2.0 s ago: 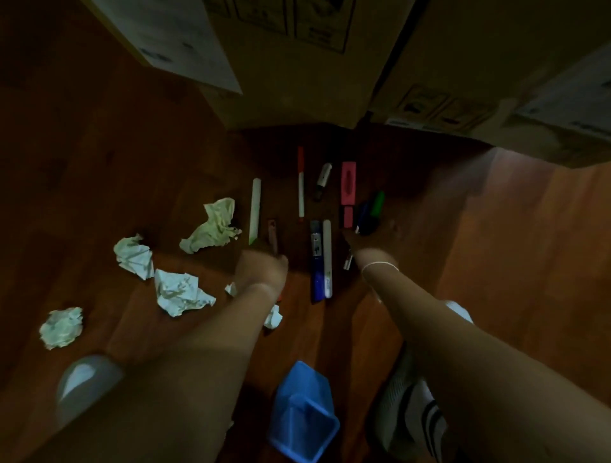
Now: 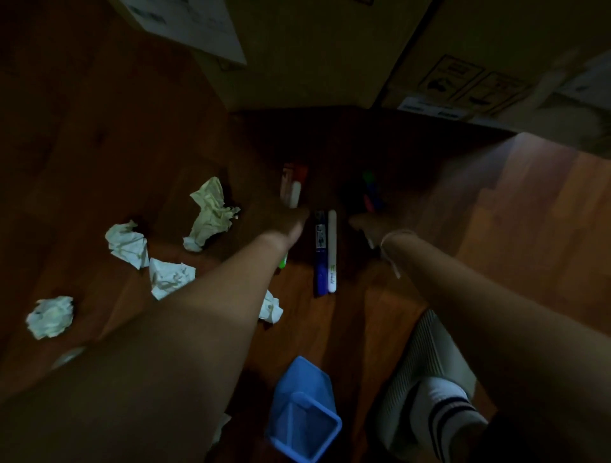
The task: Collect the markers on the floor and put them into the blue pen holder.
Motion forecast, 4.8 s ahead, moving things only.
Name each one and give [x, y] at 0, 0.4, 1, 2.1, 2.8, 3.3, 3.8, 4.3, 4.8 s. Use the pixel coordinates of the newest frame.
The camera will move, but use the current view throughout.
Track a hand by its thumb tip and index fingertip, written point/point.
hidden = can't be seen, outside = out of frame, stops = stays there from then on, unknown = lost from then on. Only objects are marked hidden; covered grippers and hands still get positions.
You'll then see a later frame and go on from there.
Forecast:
bunch of markers (orange, white-green, blue): [291, 202] [296, 238] [306, 247] outside outside outside [285, 447] [273, 453] hidden
bunch of markers (pink, green, dark blue): [369, 202] [367, 235] [349, 245] outside [321, 437] [316, 446] [310, 450] [304, 459] hidden
left hand: [308, 203]/[285, 197] [305, 237]/[297, 239] [319, 245]/[305, 239] outside outside outside [304, 422]/[298, 423] [270, 411]/[286, 427] unknown
right hand: [345, 215]/[366, 210] [336, 245]/[359, 233] [336, 262]/[362, 246] outside [301, 451]/[318, 434] outside [324, 432]/[322, 450] [328, 429]/[322, 418] unknown

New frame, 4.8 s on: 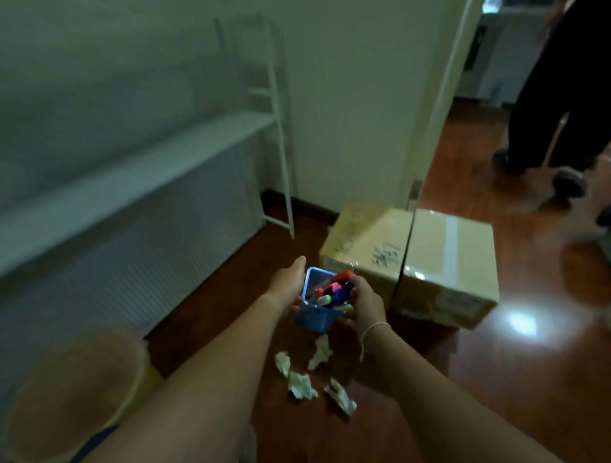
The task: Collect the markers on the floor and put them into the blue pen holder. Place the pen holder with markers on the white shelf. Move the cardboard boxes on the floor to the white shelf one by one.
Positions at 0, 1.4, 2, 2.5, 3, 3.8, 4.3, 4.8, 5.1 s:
bunch of markers (orange, white-green, blue): [328, 293] outside outside outside outside stops
bunch of markers (pink, green, dark blue): [338, 290] outside outside outside outside stops
blue pen holder: [323, 301] outside outside outside outside stops
left hand: [304, 258]/[317, 280] outside outside outside outside [350, 157]/[347, 160] [427, 234]/[416, 233] [437, 270]/[426, 261] [439, 267]/[429, 258]
right hand: [343, 277]/[335, 285] outside outside outside [65, 179]/[77, 159] [483, 214]/[484, 202] [505, 278]/[507, 271] [491, 275]/[505, 279] [484, 274]/[495, 280]

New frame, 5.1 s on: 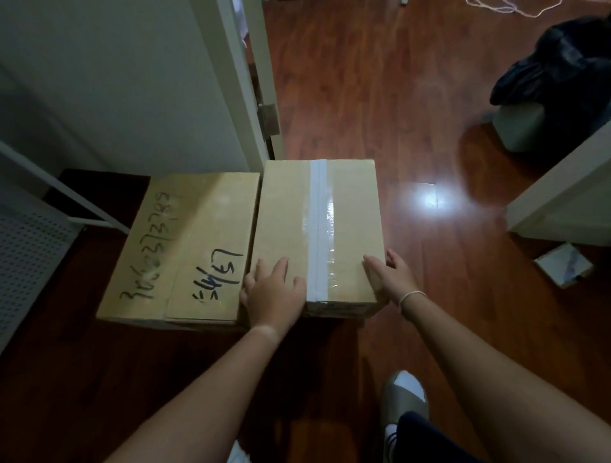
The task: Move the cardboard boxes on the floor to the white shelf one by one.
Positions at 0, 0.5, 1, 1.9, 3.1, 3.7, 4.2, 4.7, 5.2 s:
cardboard box with white tape: [320, 234] [336, 237] [335, 196] hidden hidden hidden hidden hidden hidden
left hand: [295, 275]/[284, 255] [292, 263]/[281, 258] [271, 206]/[221, 208] unknown
right hand: [365, 255]/[385, 248] [390, 252]/[387, 251] [427, 193]/[417, 195] unknown

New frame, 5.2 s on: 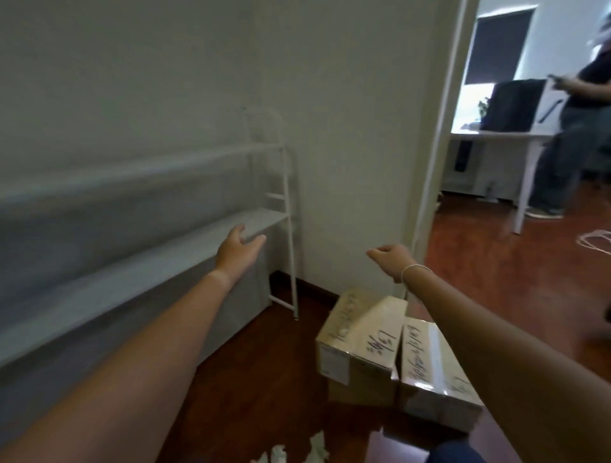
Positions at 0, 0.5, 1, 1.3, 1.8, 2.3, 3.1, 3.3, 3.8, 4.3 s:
cardboard box with handwriting and clear tape: [363, 334] [363, 334] [363, 334] [365, 316] [355, 253] [312, 126] outside outside outside outside
left hand: [262, 233]/[243, 223] [345, 288]/[329, 281] [339, 315]/[326, 314] [341, 318]/[333, 324] [324, 258]/[321, 264] [255, 142]/[256, 144] outside outside outside outside
right hand: [368, 250]/[370, 257] [410, 315]/[417, 320] [388, 331]/[404, 339] [384, 331]/[391, 341] [377, 273]/[371, 278] [344, 153]/[332, 157] [35, 69]/[26, 79] outside outside [7, 106]/[41, 121]

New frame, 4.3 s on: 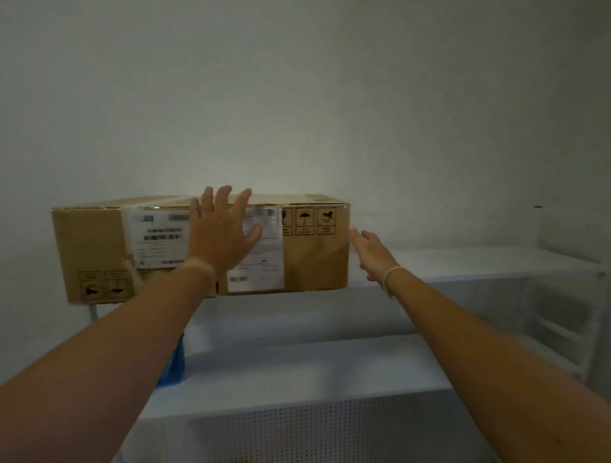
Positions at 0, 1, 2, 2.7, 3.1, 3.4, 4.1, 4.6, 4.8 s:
cardboard box with handwriting and white tape: outside outside outside outside outside outside [503, 268] [451, 256] [424, 247]
left hand: [259, 225]/[244, 191] outside outside outside outside outside [398, 212]/[393, 194] [409, 197]/[385, 185] [392, 221]/[367, 199]

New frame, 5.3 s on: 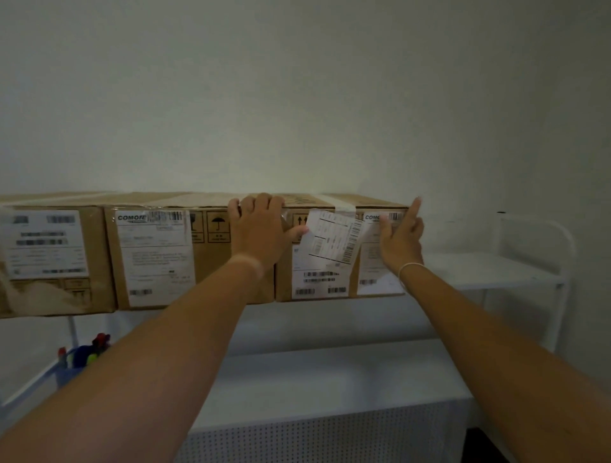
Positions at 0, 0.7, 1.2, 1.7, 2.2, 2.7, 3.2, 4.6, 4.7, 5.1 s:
cardboard box with handwriting and white tape: [342, 248] [365, 253] stops
cardboard box with large SPX label: outside outside outside outside outside outside outside [585, 295] [570, 286] [503, 258]
left hand: [308, 223]/[280, 202] [441, 328]/[426, 287] outside outside outside outside outside [506, 229]/[487, 219] [530, 226]/[474, 202] [480, 222]/[436, 209]
right hand: [384, 214]/[419, 196] [521, 366]/[552, 338] outside outside outside outside outside outside outside [576, 201]/[575, 199]

